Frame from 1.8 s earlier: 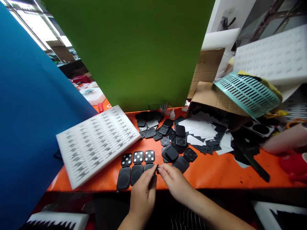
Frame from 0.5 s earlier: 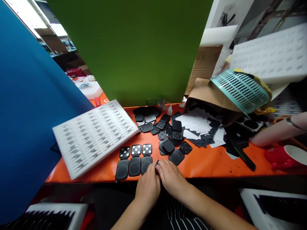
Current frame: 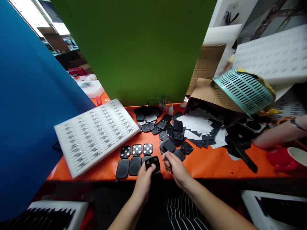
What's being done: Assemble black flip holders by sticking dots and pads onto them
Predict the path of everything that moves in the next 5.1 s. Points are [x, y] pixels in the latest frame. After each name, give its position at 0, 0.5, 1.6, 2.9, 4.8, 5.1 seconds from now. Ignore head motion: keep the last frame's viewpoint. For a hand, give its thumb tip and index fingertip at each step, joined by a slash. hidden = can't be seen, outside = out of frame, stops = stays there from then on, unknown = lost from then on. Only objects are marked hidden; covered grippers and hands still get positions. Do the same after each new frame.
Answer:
black flip holder with white dots: [154, 170] [156, 169] [153, 176] [158, 152] [158, 157] [158, 157]
left hand: [156, 164]/[157, 161] [156, 169]/[158, 162] [151, 188]/[156, 179] [166, 160]/[167, 150] unknown
right hand: [166, 153]/[162, 162] [159, 163]/[159, 173] [157, 166]/[157, 177] [172, 150]/[169, 153] unknown

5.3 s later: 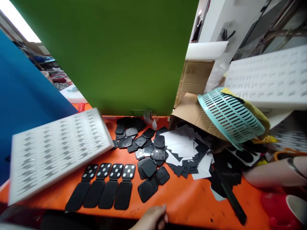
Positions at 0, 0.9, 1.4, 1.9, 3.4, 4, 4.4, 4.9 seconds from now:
black flip holder with white dots: [153, 184] [155, 183] [161, 191] [141, 200] [139, 195] [128, 204] [132, 202] [131, 199]
small metal tool: hidden [163, 209] [166, 203] [141, 201] [131, 215] [136, 202] [128, 206] [122, 214]
left hand: [165, 202]/[167, 222] [149, 200]/[153, 189] [152, 206]/[155, 181] [133, 218]/[141, 195] [135, 221]/[143, 198] [124, 209]/[132, 197] [130, 216]/[136, 191] outside/[135, 207]

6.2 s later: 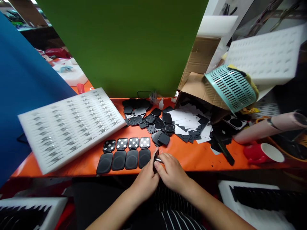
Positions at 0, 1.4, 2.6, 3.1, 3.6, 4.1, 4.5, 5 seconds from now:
black flip holder with white dots: [155, 160] [152, 158] [158, 156] [156, 156] [153, 163] [157, 159] [163, 165] [158, 161]
small metal tool: [158, 160] [153, 163] [162, 160] [157, 161] [165, 152] [163, 155] [162, 157] [160, 159]
left hand: [161, 168]/[161, 152] [162, 166]/[162, 153] [162, 166]/[165, 157] [158, 165]/[157, 149] [156, 156]/[159, 155] [158, 162]/[162, 154] [158, 172]/[167, 157] [158, 165]/[161, 156]
right hand: [157, 163]/[157, 164] [154, 164]/[153, 166] [157, 159]/[159, 165] [155, 163]/[157, 165] [168, 149]/[163, 157] [163, 156]/[162, 163] [168, 155]/[166, 162] [161, 161]/[159, 165]

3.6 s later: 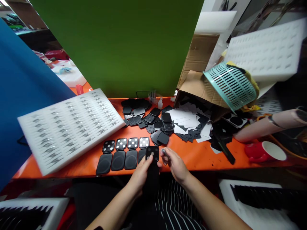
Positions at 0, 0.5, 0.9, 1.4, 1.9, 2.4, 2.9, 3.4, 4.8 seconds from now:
black flip holder with white dots: [152, 163] [156, 159] [162, 164] [157, 161] [158, 158] [150, 160] [158, 166] [153, 161] [156, 159]
small metal tool: [164, 152] [162, 154] [161, 156] [159, 159] [157, 161] [155, 163] [171, 173] [185, 181] hidden
black flip holder: [163, 138] [163, 138] [163, 138] [163, 138] [163, 138] [163, 138] [163, 138] [163, 138] [157, 134]
left hand: [155, 155]/[158, 155] [157, 162]/[160, 154] [157, 172]/[166, 157] [157, 165]/[160, 156] [158, 167]/[162, 159] [151, 157]/[151, 153] [158, 176]/[165, 167] [151, 158]/[149, 153] [154, 154]/[156, 141]
right hand: [166, 148]/[161, 157] [161, 155]/[160, 163] [167, 155]/[165, 161] [160, 161]/[158, 165] [157, 160]/[159, 167] [159, 160]/[155, 170] [164, 159]/[165, 170] [186, 176]/[183, 179] [156, 140]/[152, 133]

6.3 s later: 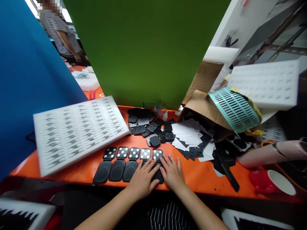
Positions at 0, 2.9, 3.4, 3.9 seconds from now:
left hand: [156, 181]/[160, 166] [162, 108]/[160, 104] [161, 110]/[163, 107] [159, 112]/[160, 112]
right hand: [161, 169]/[159, 159] [163, 105]/[164, 104] unknown

